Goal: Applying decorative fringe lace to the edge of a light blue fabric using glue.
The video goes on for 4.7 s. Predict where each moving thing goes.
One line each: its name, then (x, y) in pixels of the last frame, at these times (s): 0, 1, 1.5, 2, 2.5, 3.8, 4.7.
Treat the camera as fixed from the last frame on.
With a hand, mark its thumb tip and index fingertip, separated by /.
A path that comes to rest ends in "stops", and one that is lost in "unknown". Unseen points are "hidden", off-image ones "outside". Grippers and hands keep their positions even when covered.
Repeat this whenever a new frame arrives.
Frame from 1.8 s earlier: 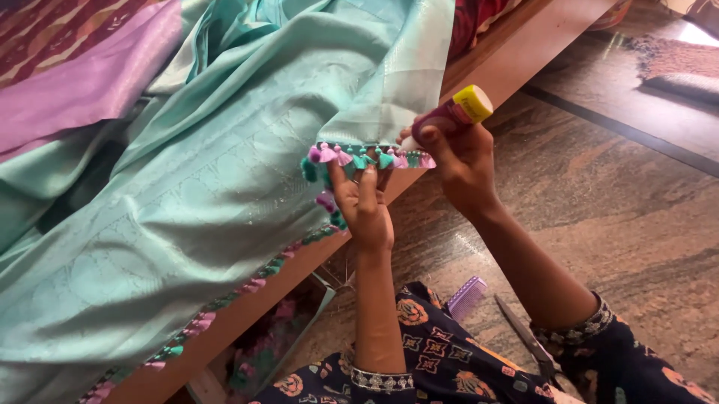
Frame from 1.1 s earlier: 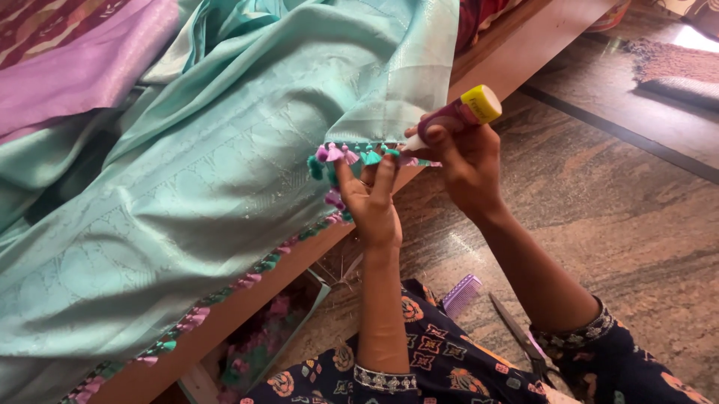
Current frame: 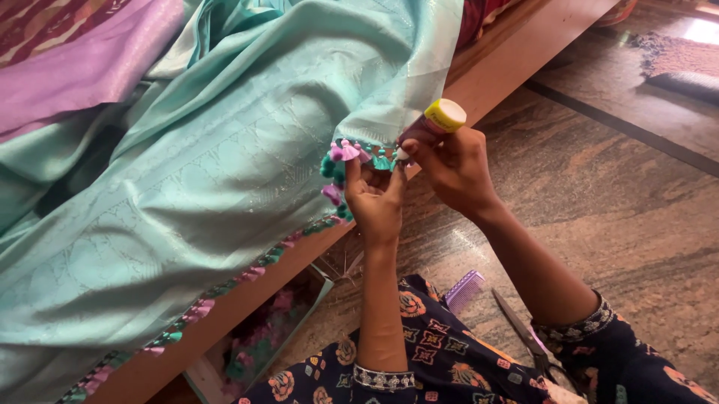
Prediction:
purple and yellow glue bottle: (431, 125) (439, 116) (433, 121) (447, 116) (427, 121) (424, 138) (441, 118)
light blue fabric with tassel fringe: (242, 166) (232, 164) (237, 164) (233, 166) (231, 169) (231, 171) (212, 173)
left hand: (400, 160)/(373, 140) (385, 160)/(342, 139) (393, 162)/(346, 134) (374, 172)/(322, 137) (359, 174)/(314, 137) (354, 177)/(318, 149) (306, 127)/(273, 100)
right hand: (409, 142)/(406, 137) (416, 130)/(413, 125) (409, 136)/(408, 129) (423, 126)/(419, 122) (402, 134)/(399, 132) (401, 149)/(402, 144) (418, 129)/(417, 125)

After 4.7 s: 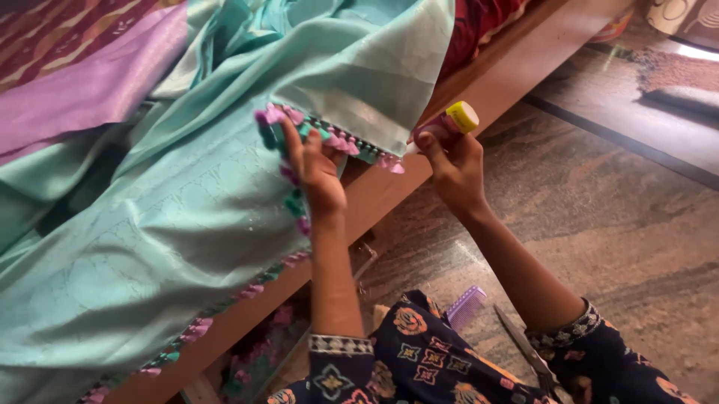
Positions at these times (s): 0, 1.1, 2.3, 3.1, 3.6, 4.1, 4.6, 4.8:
purple and yellow glue bottle: (446, 126) (364, 115) (375, 130) (384, 136) (407, 169) (383, 183) (380, 197) (393, 195)
light blue fabric with tassel fringe: (225, 180) (187, 214) (195, 212) (195, 213) (192, 215) (193, 216) (189, 220) (189, 222)
left hand: (314, 136)/(283, 111) (257, 115)/(238, 93) (267, 114)/(243, 93) (264, 117)/(243, 95) (257, 121)/(236, 97) stops
right hand: (423, 137)/(422, 133) (346, 126)/(344, 128) (356, 140)/(355, 141) (365, 148)/(364, 145) (385, 176)/(394, 158) (363, 185)/(373, 167) (363, 192)/(373, 178) (374, 194)/(384, 177)

